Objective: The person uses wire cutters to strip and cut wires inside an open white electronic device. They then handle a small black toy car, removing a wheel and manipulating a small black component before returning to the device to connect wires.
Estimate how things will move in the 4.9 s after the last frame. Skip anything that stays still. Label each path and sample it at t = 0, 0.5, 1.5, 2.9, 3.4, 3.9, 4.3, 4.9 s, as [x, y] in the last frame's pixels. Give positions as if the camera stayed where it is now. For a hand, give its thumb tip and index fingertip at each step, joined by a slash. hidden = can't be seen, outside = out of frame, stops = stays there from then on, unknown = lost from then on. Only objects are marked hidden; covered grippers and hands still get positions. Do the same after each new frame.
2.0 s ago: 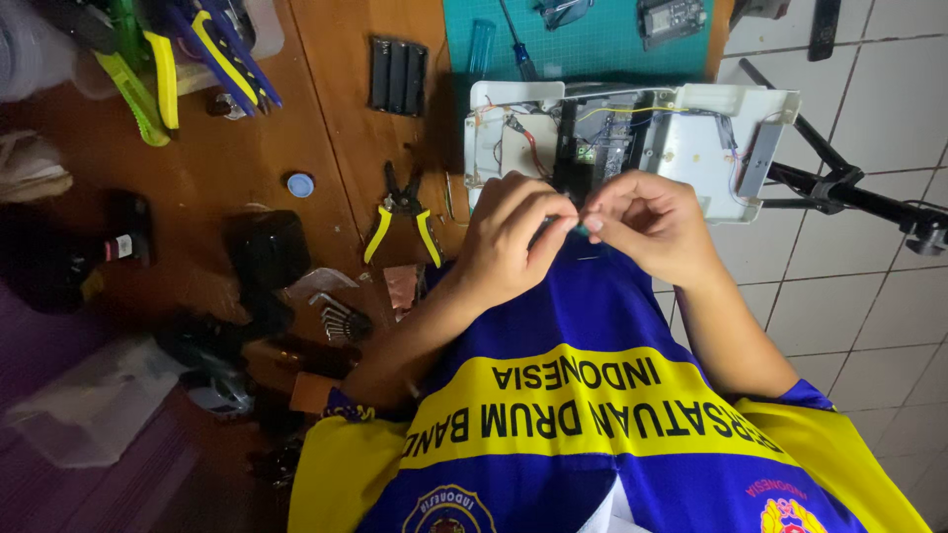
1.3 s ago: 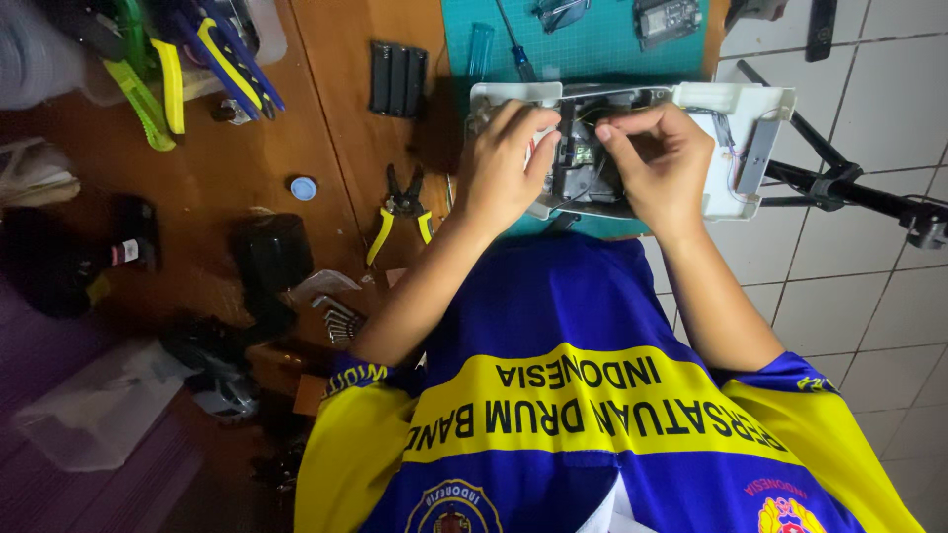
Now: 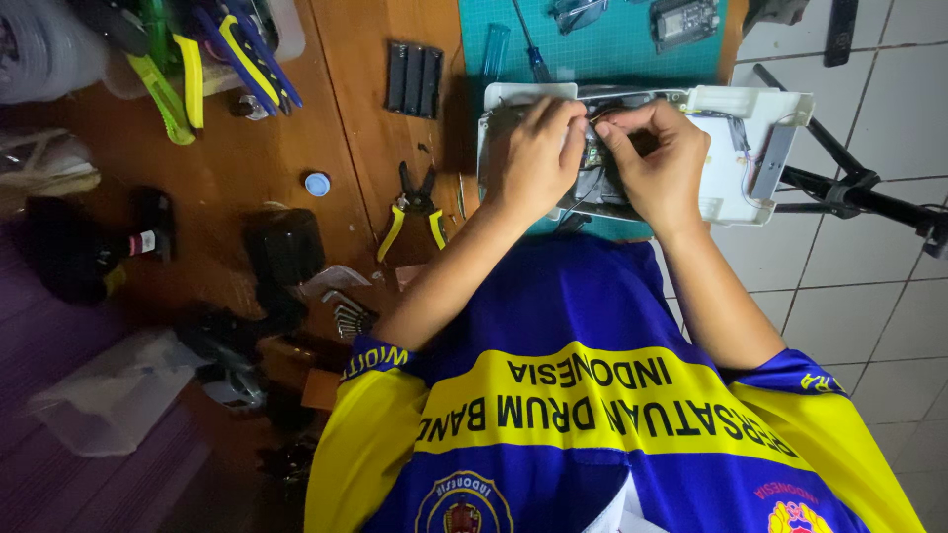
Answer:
right hand: [603, 123]/[615, 125] [602, 124]/[614, 126] [604, 154]/[594, 141] [598, 165]/[589, 148] [598, 156]/[595, 146] stops

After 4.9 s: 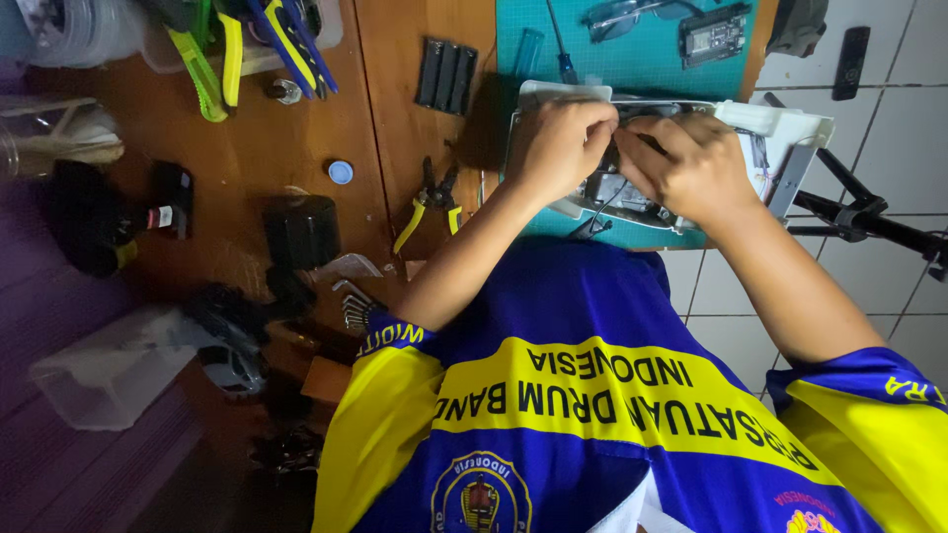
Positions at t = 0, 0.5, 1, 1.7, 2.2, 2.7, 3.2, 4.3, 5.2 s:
thin black wire with connector: [621, 187] [622, 186] [629, 181] [626, 175] [627, 175] [630, 182] [634, 201] [636, 234] [723, 268]
left hand: [609, 120]/[614, 122] [613, 121]/[614, 123] [615, 122]/[614, 122] [613, 128]/[623, 115] [613, 128]/[619, 110] [622, 135]/[629, 117] [617, 154]/[615, 150] [629, 233]/[629, 226] [594, 247]/[593, 221]
right hand: [626, 152]/[622, 138] [625, 155]/[631, 139] [635, 142]/[649, 112] [629, 131]/[635, 114] [633, 131]/[636, 114] [630, 140]/[639, 128] [631, 163]/[632, 153] [637, 243]/[645, 225] [727, 263]/[736, 266]

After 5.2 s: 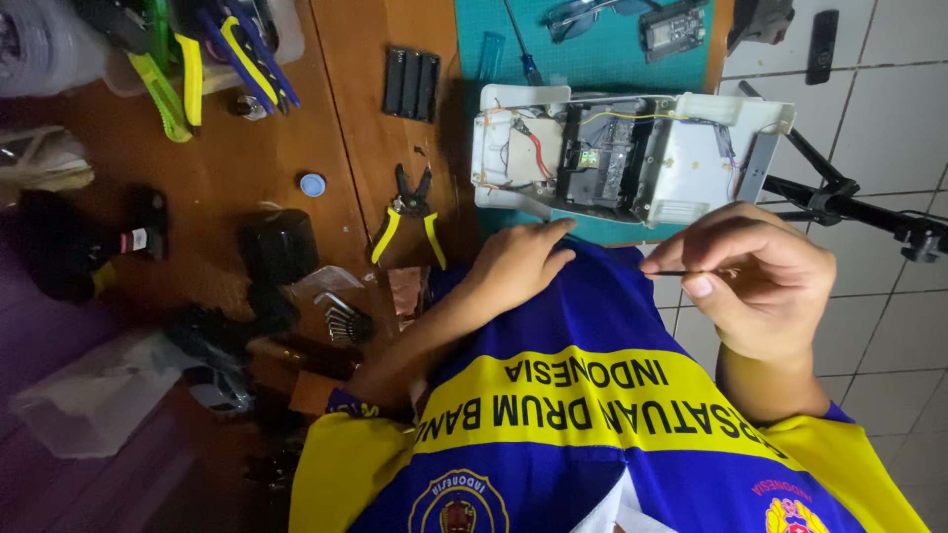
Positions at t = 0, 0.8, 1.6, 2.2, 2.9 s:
thin black wire with connector: [684, 272] [626, 269] [587, 257] [651, 183] [610, 204]
left hand: [570, 254]/[568, 229] [533, 281]/[522, 261] [518, 262]/[503, 257] [477, 189]/[476, 185] [557, 199]/[572, 155]
right hand: [687, 267]/[696, 270] [616, 271]/[610, 243] [546, 236]/[541, 222] [591, 217]/[581, 190] [595, 235]/[603, 294]

